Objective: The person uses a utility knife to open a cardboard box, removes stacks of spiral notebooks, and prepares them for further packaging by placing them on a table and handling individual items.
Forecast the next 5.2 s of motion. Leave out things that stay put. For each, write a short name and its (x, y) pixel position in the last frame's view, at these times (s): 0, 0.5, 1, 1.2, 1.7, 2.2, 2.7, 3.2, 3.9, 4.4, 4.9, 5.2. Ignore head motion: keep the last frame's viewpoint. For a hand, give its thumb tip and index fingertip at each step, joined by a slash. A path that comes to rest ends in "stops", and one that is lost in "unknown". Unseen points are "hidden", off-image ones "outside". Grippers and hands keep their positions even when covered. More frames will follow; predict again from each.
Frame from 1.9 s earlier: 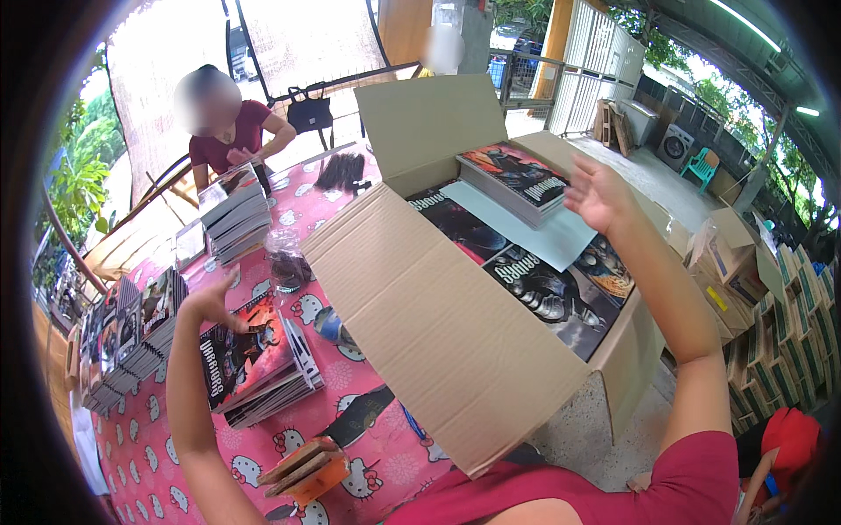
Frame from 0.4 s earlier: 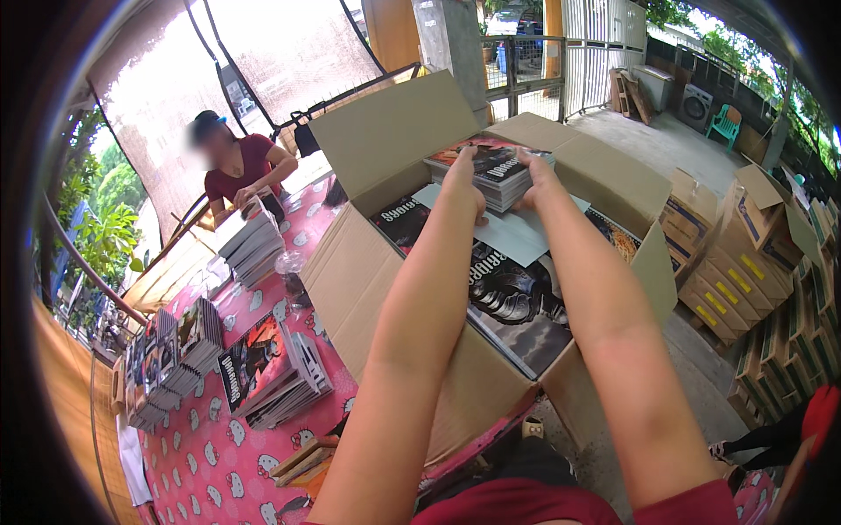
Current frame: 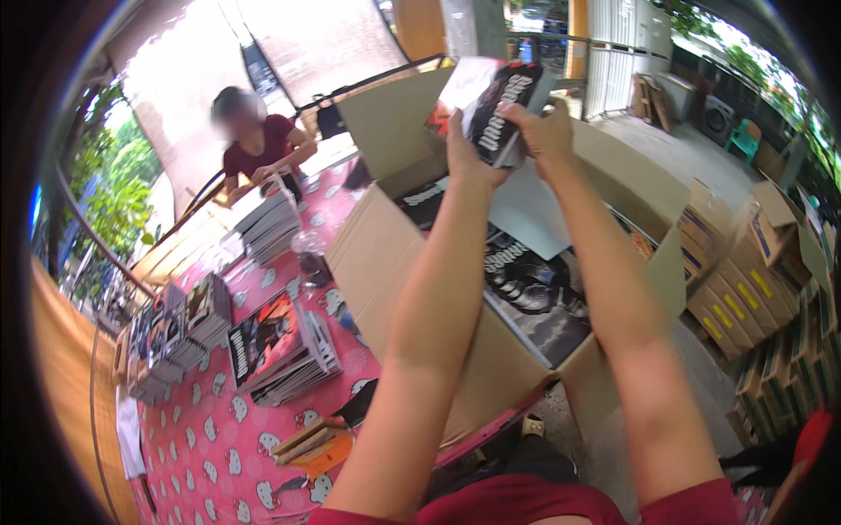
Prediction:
stack of Warriors notebooks with red cover: (489, 108) (215, 190) (235, 342) (241, 338) (249, 331) stops
white sheet of paper: (528, 213) (528, 213) (528, 213) (528, 213) (528, 213) (510, 181) (224, 326) (184, 431) (307, 363) (388, 307) (356, 318) (352, 331)
large open cardboard box: (506, 256) (506, 256) (506, 256) (506, 256) (506, 256) (506, 256) (506, 256) (491, 259) (464, 251) stops
blue slipper: (340, 312) (340, 312) (340, 312) (340, 312) (340, 312) (340, 312) (340, 312) (340, 312) (306, 248) (275, 175) (361, 284) (365, 287)
left hand: (454, 111)/(490, 102) (164, 222)/(207, 172) (221, 337)/(215, 309) (230, 336)/(232, 311) (240, 331)/(241, 284) (320, 294)/(305, 222) (253, 372)/(237, 352) (214, 457)/(197, 437) (309, 371)/(278, 330) (365, 321)/(342, 302) (410, 330)/(386, 316) (400, 333)/(374, 320)
right hand: (500, 111)/(536, 100) (205, 62)/(189, 119) (222, 365)/(227, 375) (226, 377)/(232, 386) (438, 210)/(452, 184) (522, 193)/(533, 179) (410, 457)/(384, 435) (439, 333)/(450, 288) (354, 291)/(358, 258) (290, 222)/(317, 144) (367, 306)/(384, 259) (373, 311)/(382, 267)

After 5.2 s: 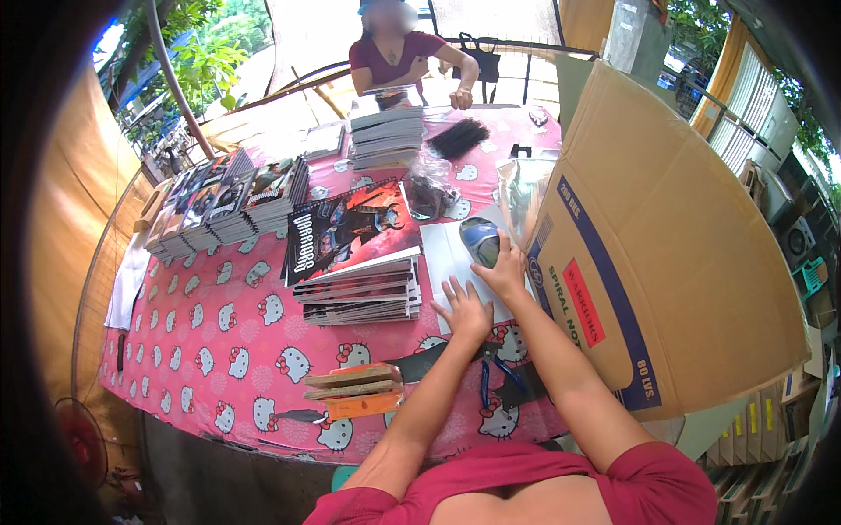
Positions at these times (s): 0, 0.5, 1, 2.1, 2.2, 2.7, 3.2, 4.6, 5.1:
blue slipper: (481, 241) (467, 255) (476, 246) (478, 254) stops
pack of clear plastic sleeves: (520, 192) (520, 192) (520, 192) (520, 192) (520, 192) (520, 192) (562, 169) (575, 170) (571, 175)
left hand: (488, 302)/(465, 277) (479, 331)/(465, 307) (464, 441)/(446, 425) outside outside (263, 440)/(249, 452) (279, 439)/(262, 442) (279, 435)/(258, 440) (281, 430)/(261, 434)
right hand: (473, 268)/(501, 229) (463, 269)/(489, 224) (479, 268)/(498, 239) (455, 295)/(469, 270) (466, 286)/(489, 260) (476, 209)/(501, 187) (566, 137)/(559, 127) (561, 173)/(563, 170) (605, 169)/(619, 183)

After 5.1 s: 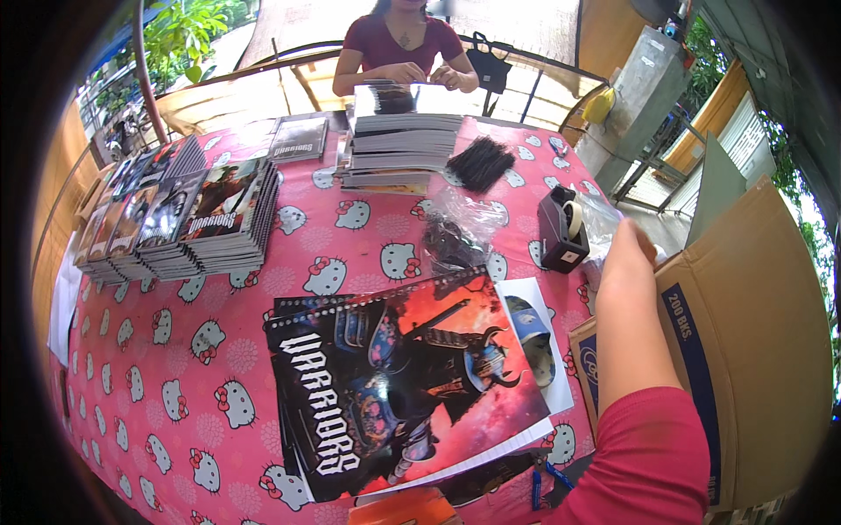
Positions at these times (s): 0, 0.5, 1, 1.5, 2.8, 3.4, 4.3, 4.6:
bundle of black spiral coils: (644, 266) (643, 268) (639, 150) (759, 483) (513, 477) (519, 487) (509, 480) (523, 487)
white plastic wrapper: (644, 266) (643, 268) (639, 150) (759, 483) (513, 477) (519, 487) (509, 480) (523, 487)
blue-handled cutting pliers: (545, 478) (545, 478) (545, 478) (545, 478) (603, 451) (609, 522) (525, 415) (548, 438)
left hand: outside outside outside outside (521, 484)/(473, 457) (522, 471)/(496, 443) (522, 468)/(447, 446) (541, 474)/(512, 445)
right hand: (642, 229)/(651, 245) (627, 222)/(642, 238) (657, 137)/(659, 153) (734, 506)/(753, 389) (570, 454)/(572, 446) outside/(571, 521) (519, 404)/(531, 392) (554, 453)/(542, 442)

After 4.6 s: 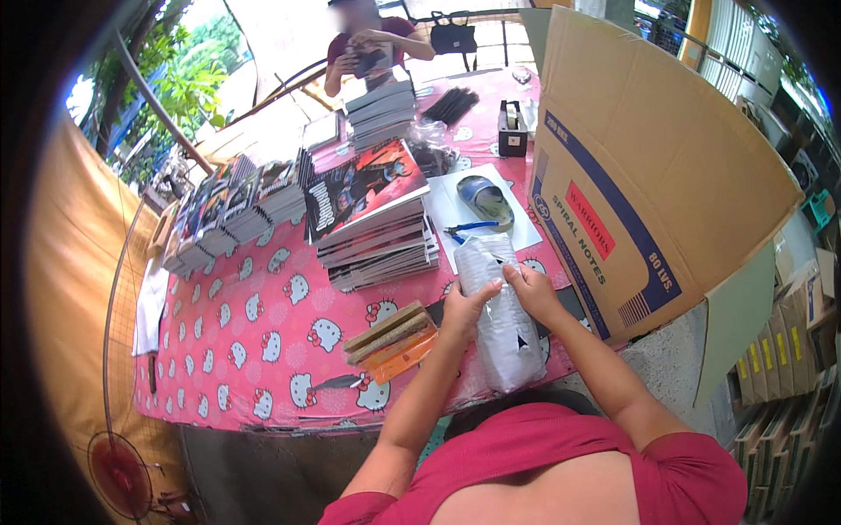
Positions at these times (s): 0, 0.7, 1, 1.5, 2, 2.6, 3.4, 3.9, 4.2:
bundle of black spiral coils: (499, 312) (505, 303) (501, 303) (513, 306) (505, 302) (497, 309) (480, 333) (462, 310) (511, 305)
white plastic wrapper: (499, 312) (505, 303) (501, 303) (507, 312) (503, 319) (493, 348) (508, 301) (478, 352) (521, 341)
left hand: (498, 284)/(483, 274) (504, 296)/(480, 266) (518, 298)/(487, 255) (523, 316)/(493, 263) (510, 318)/(484, 271) (478, 325)/(469, 277) (462, 399)/(487, 332) (440, 356)/(466, 307) (502, 334)/(513, 304)
right hand: (508, 267)/(512, 274) (505, 269)/(518, 226) (512, 261)/(522, 231) (546, 203)/(539, 194) (531, 285)/(534, 264) (528, 276)/(516, 268) (556, 205)/(562, 199) (540, 295)/(527, 296) (528, 339)/(545, 290)

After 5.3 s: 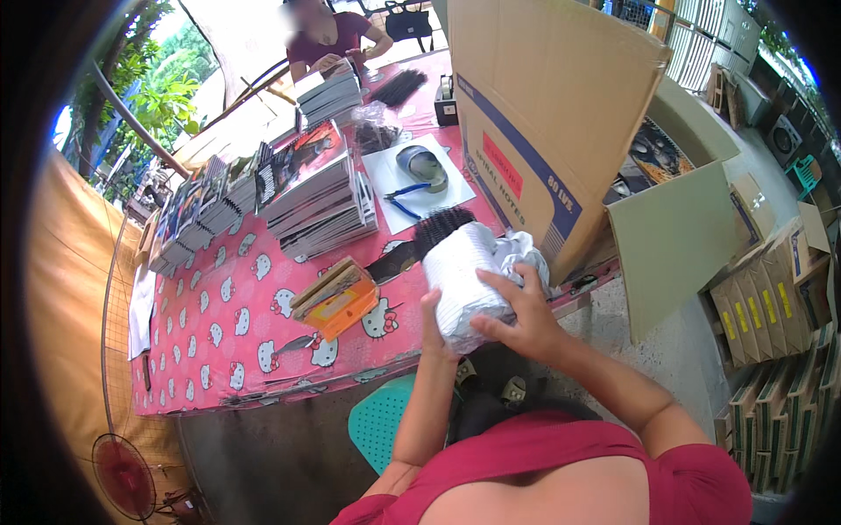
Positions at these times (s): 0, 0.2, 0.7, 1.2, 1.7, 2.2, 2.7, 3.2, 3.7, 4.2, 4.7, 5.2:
bundle of black spiral coils: (460, 269) (468, 277) (475, 278) (457, 263) (457, 262) (475, 246) (479, 249) (465, 246) (485, 243) (486, 244) (477, 249) (477, 249)
white plastic wrapper: (473, 282) (481, 284) (491, 278) (478, 264) (486, 270) (502, 267) (500, 270) (476, 270) (505, 305) (604, 378) (594, 385) (622, 377)
left hand: (435, 283)/(467, 265) (438, 284)/(471, 264) (442, 279)/(479, 259) (433, 256)/(476, 246) (410, 243)/(463, 225) (436, 209)/(465, 196) (437, 206)/(464, 193) (465, 205)/(465, 208) (468, 204)/(469, 207) (464, 208)/(421, 213) (465, 253)/(414, 232) (507, 302)/(493, 275)
right hand: (477, 315)/(489, 260) (494, 324)/(494, 282) (511, 341)/(509, 311) (496, 310)/(483, 283) (489, 323)/(478, 303) (505, 328)/(510, 324) (503, 341)/(527, 342) (480, 320)/(503, 321) (507, 355)/(527, 361) (627, 404)/(631, 403) (611, 395)/(617, 407) (619, 395)/(626, 405)

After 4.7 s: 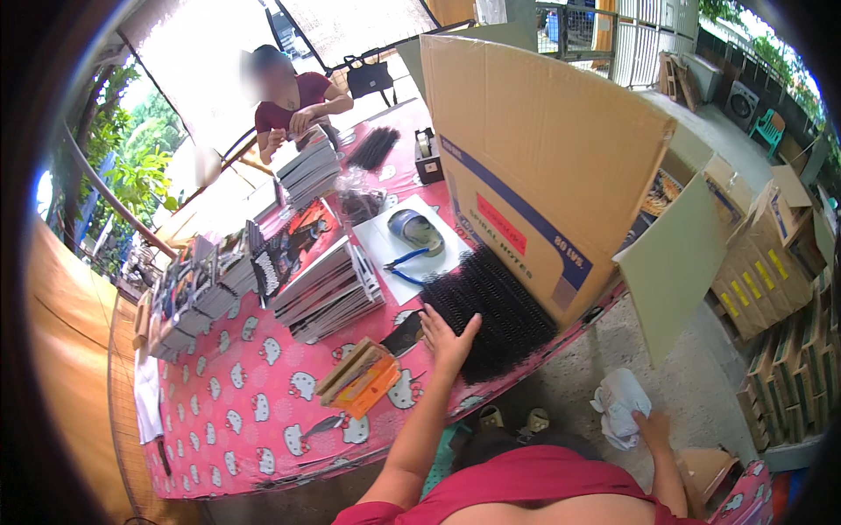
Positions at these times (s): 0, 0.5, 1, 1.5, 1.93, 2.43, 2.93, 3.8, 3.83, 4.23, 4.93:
white plastic wrapper: (620, 407) (645, 392) (707, 398) (734, 305) (724, 208) (672, 149) (614, 124) (509, 44) (496, 53) (496, 89) hidden
left hand: (479, 318)/(423, 305) (531, 358)/(512, 337) (707, 367)/(711, 376) (728, 294)/(725, 291) (715, 189)/(714, 189) (660, 138)/(662, 141) (602, 122)/(606, 120) (561, 160)/(559, 173) (573, 172)/(571, 184) (649, 199)/(653, 207) (685, 231)/(684, 234)
right hand: (638, 412)/(646, 420) (646, 410)/(655, 416) (732, 384)/(718, 386) (754, 306)/(747, 289) (730, 208)/(731, 196) (684, 139)/(672, 131) (614, 103)/(618, 106) (512, 54)/(512, 42) (508, 63)/(506, 51) (599, 160)/(595, 168) (567, 177)/(558, 179)

